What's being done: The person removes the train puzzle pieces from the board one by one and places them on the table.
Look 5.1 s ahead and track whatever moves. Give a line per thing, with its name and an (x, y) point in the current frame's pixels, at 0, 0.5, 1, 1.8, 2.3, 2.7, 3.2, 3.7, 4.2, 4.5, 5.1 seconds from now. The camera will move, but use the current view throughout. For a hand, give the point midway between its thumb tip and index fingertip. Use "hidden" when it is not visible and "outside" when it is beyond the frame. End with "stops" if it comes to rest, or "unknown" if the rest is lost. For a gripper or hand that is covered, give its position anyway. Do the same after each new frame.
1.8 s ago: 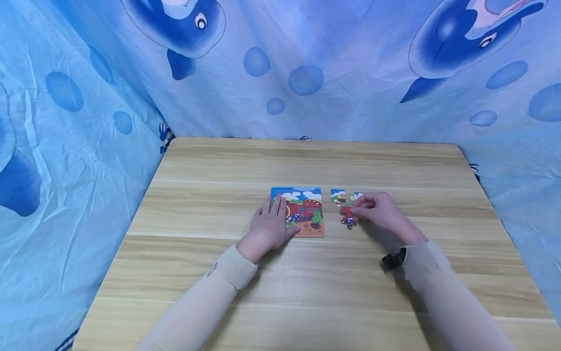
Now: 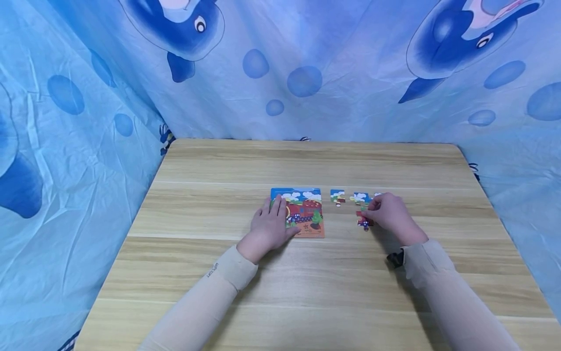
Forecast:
train-face puzzle piece: hidden hidden hidden hidden (281, 211) (281, 211) (281, 211) (281, 210) (282, 208) (304, 207) (337, 213)
right hand: (363, 215) (364, 216) (355, 210) (320, 207) (301, 211) (285, 212) (279, 213) (282, 210) (284, 208) (302, 204) (336, 209)

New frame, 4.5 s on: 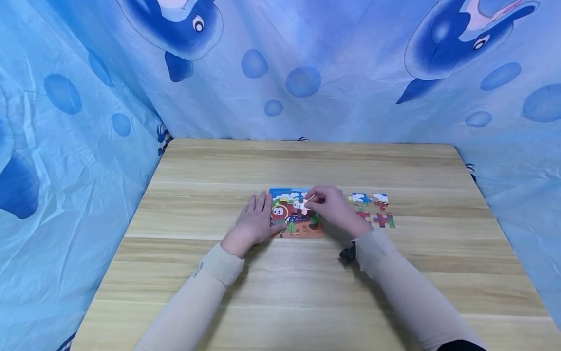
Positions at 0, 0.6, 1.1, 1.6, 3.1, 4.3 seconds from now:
train-face puzzle piece: (302, 207) (335, 213) (337, 214) (337, 215) hidden hidden
right hand: (300, 204) (335, 209) (338, 214) (336, 214) (307, 230) (307, 231)

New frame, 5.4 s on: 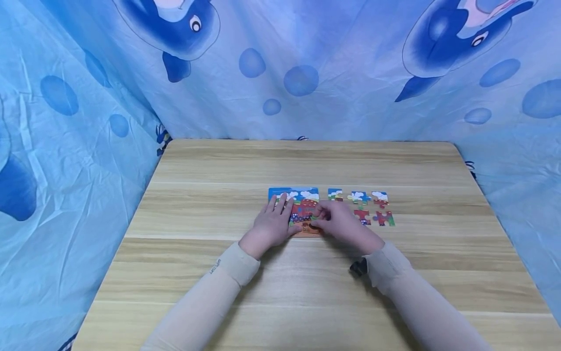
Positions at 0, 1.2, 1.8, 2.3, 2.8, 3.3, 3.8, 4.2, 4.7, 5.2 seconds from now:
corner puzzle piece with bush and brown rock: (312, 226) (394, 241) stops
right hand: (309, 222) (391, 236) (393, 238) (393, 230) (366, 214) (326, 216) (307, 222) (295, 227) stops

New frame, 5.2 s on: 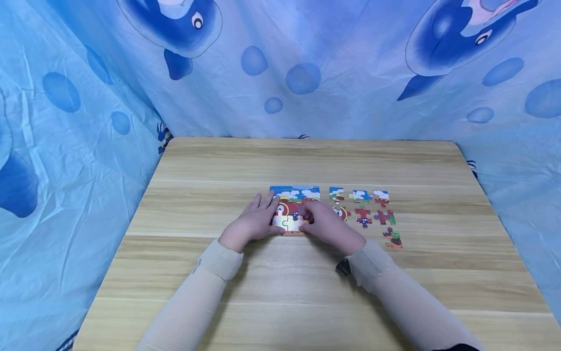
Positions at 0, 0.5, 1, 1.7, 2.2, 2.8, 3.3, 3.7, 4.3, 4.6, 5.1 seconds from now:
orange edge puzzle piece with cactus and wheels: (294, 224) (295, 225) (313, 224) (361, 237) (366, 239) stops
right hand: (295, 224) (294, 223) (313, 221) (362, 233) (368, 237) (367, 239) (343, 233) (294, 230) (278, 228) stops

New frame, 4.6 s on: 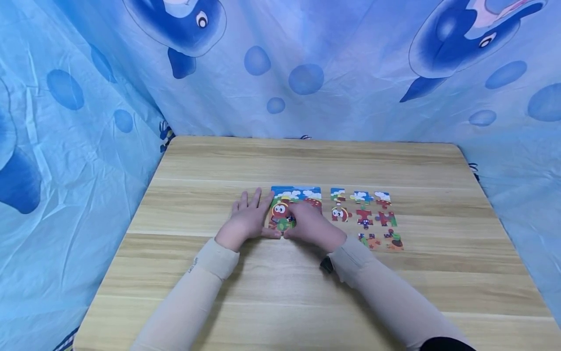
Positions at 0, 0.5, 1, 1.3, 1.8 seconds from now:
orange corner puzzle piece with green cactus: (280, 225) (279, 224) (279, 225) (296, 225) (323, 229)
right hand: (278, 227) (278, 228) (279, 222) (293, 221) (322, 226)

